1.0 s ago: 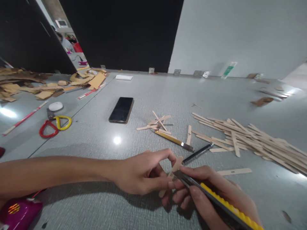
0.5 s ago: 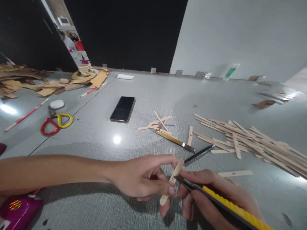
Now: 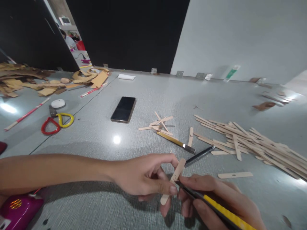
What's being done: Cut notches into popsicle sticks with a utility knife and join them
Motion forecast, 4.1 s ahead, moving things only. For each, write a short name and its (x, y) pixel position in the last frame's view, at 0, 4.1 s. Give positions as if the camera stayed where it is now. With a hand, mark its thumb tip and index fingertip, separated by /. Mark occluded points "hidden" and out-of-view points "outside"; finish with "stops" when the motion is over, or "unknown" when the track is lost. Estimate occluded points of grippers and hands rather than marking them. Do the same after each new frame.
left hand: (182, 191)/(177, 183) (172, 190)/(189, 176)

